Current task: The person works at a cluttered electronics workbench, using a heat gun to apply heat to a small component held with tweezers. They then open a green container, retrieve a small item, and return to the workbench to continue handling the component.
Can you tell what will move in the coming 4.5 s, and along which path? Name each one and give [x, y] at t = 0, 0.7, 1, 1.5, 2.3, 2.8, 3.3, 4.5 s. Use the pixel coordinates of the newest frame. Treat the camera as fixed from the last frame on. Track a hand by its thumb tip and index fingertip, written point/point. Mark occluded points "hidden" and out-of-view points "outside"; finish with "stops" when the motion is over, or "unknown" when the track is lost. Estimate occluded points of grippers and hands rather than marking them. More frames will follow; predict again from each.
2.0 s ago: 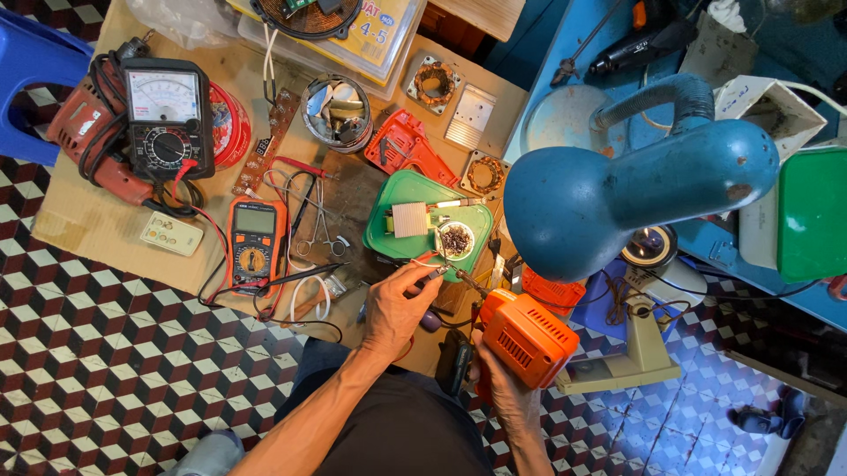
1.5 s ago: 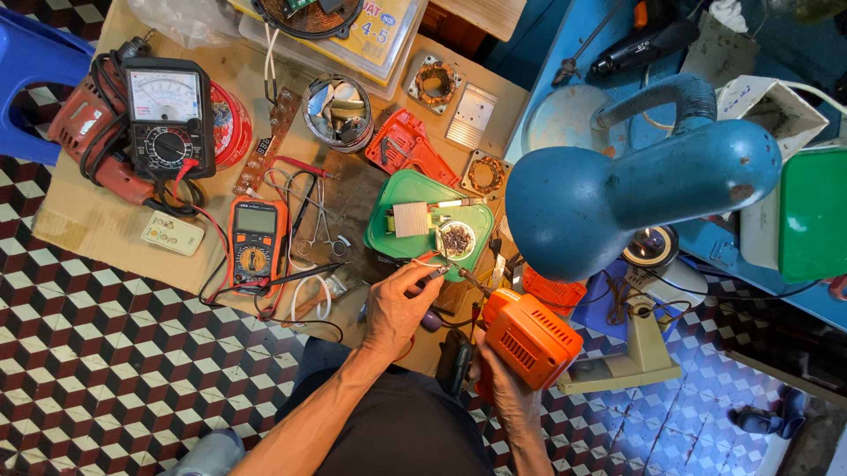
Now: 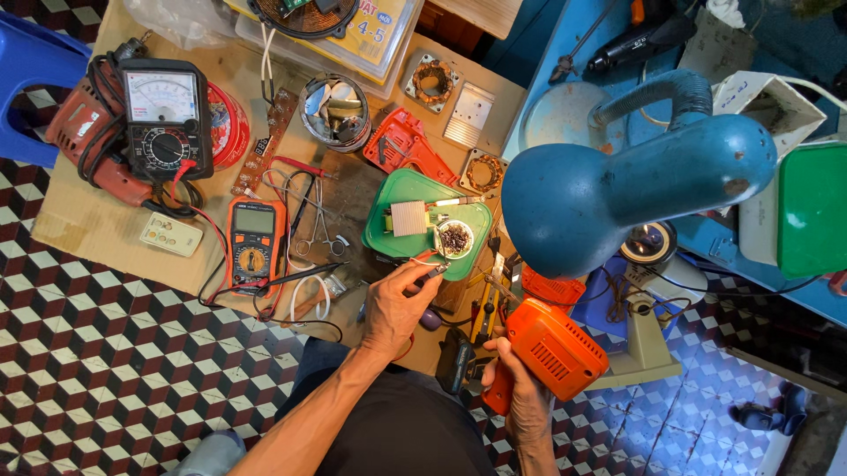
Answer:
orange soldering gun: [548, 350] [562, 357] [545, 342] [504, 318] [502, 315] stops
left hand: [438, 281]/[435, 264] [432, 279]/[431, 261] [432, 282]/[431, 263] [432, 282]/[430, 263] [434, 281]/[431, 263] [435, 280]/[431, 263] [428, 279]/[423, 263] [410, 265]/[422, 269]
right hand: [502, 344]/[504, 330] [525, 360]/[561, 339] [535, 362]/[569, 354] [493, 339]/[523, 337] [511, 334]/[539, 332] [465, 299]/[461, 291] [456, 286]/[447, 276] [415, 279]/[425, 273]

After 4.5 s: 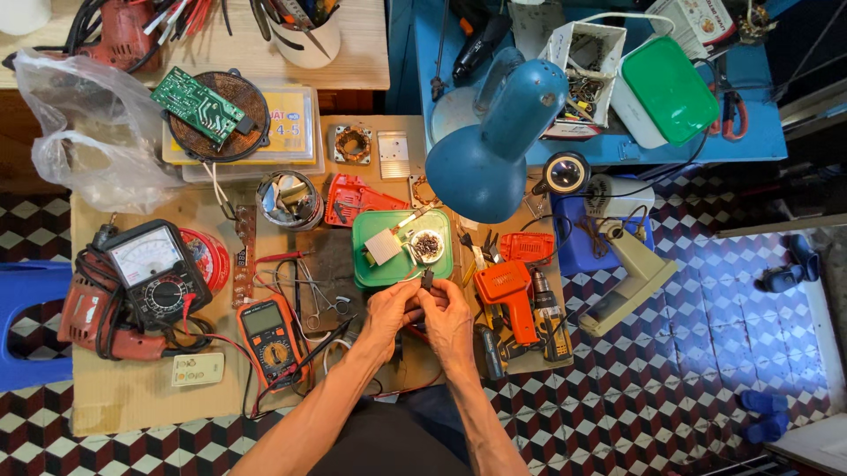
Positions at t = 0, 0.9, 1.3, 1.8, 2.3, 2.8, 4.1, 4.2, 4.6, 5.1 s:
left hand: [414, 282]/[426, 281] [380, 277]/[362, 247] [387, 266]/[374, 233] [385, 272]/[356, 229] [321, 320]/[304, 300] [361, 333]/[354, 313] [386, 329]/[390, 331] [393, 331]/[394, 340] [418, 343]/[415, 346] [465, 311]/[465, 309]
right hand: [423, 289]/[429, 282] [421, 286]/[430, 287] [423, 282]/[434, 283] [419, 281]/[431, 282] [418, 282]/[427, 282] [465, 336]/[465, 334] [465, 402]/[460, 402] [466, 404]/[462, 405] [487, 410]/[485, 410] [594, 330]/[578, 333]

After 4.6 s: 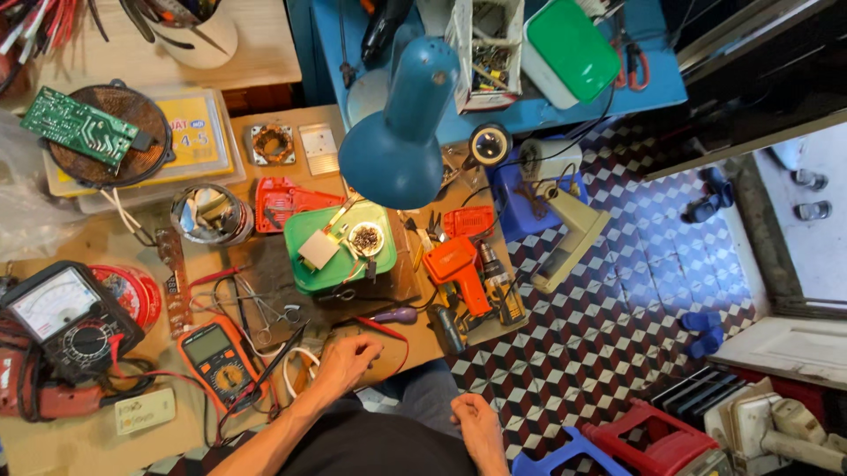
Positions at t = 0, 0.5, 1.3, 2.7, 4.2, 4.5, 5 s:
orange soldering gun: [457, 268] [457, 268] [457, 271] [452, 239] stops
black power cord with plug: hidden [512, 196] [526, 213] [558, 227] [685, 107] [680, 97] [677, 72]
left hand: [379, 346]/[378, 349] [421, 308]/[423, 305] [500, 280]/[487, 296] [575, 234]/[573, 240] [553, 219]/[538, 215] [583, 95]/[554, 104] [574, 90]/[572, 105]
right hand: [456, 401]/[455, 401] [547, 309]/[534, 314] [530, 203]/[523, 208] [559, 196]/[545, 200] [684, 108]/[684, 94] [671, 105]/[674, 89] [671, 88]/[673, 67]

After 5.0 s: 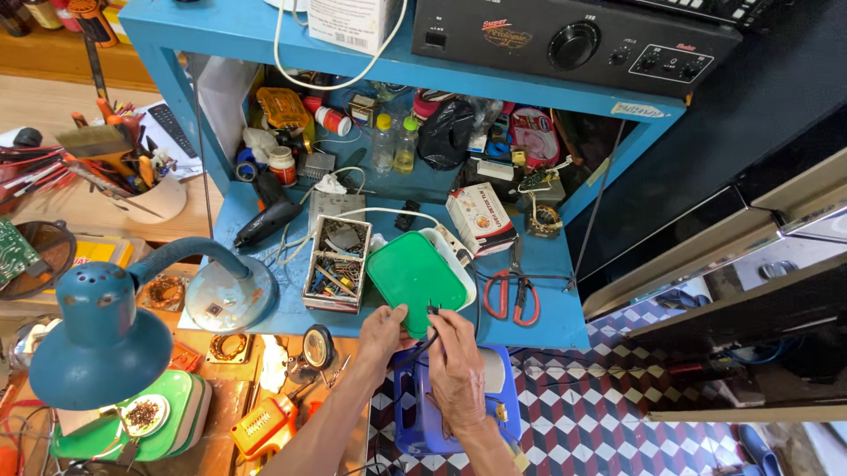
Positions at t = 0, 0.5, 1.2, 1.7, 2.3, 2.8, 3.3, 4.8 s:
green plastic lid: [416, 279] [426, 271] [426, 268] [423, 270] [419, 268] [453, 225] [428, 268] [452, 355]
white plastic container: [431, 274] [431, 274] [431, 274] [431, 274] [431, 274] [431, 274] [426, 276] [441, 349]
black power cord with plug: [433, 321] [441, 324] [379, 343] [379, 329] [368, 318] [380, 308] hidden hidden
left hand: [403, 305]/[404, 318] [410, 310]/[408, 305] [376, 360]/[392, 357] [380, 358]/[390, 347] [376, 335]/[382, 337] [381, 329]/[380, 325] [389, 301]/[383, 286] [408, 324]/[398, 298]
right hand: [434, 335]/[434, 314] [440, 337]/[441, 318] [456, 288]/[460, 288] [462, 285]/[486, 280] [408, 307]/[446, 280] [455, 253]/[461, 235] [403, 304]/[417, 279] [512, 359]/[487, 343]

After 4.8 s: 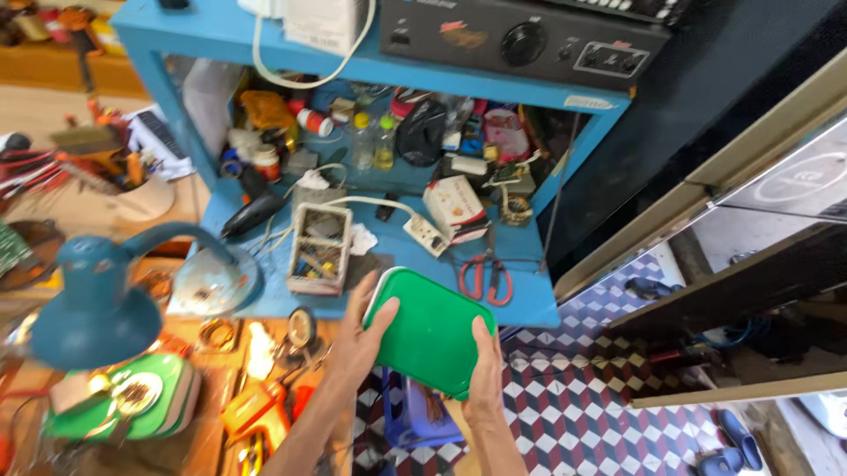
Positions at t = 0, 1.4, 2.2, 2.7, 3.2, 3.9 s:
green plastic lid: [430, 332] [383, 425] [374, 430] [373, 426] [338, 414] [350, 367]
white plastic container: [423, 333] [383, 430] [374, 435] [373, 431] [330, 429] [319, 440]
left hand: [388, 302]/[378, 281] [336, 382]/[355, 364] [324, 380]/[345, 357] [309, 380]/[353, 385] [250, 404]/[318, 370] [265, 403]/[322, 394]
right hand: [484, 329]/[461, 316] [450, 394]/[429, 404] [434, 400]/[407, 395] [430, 390]/[417, 380] [404, 406]/[389, 406] [374, 311]/[377, 310]

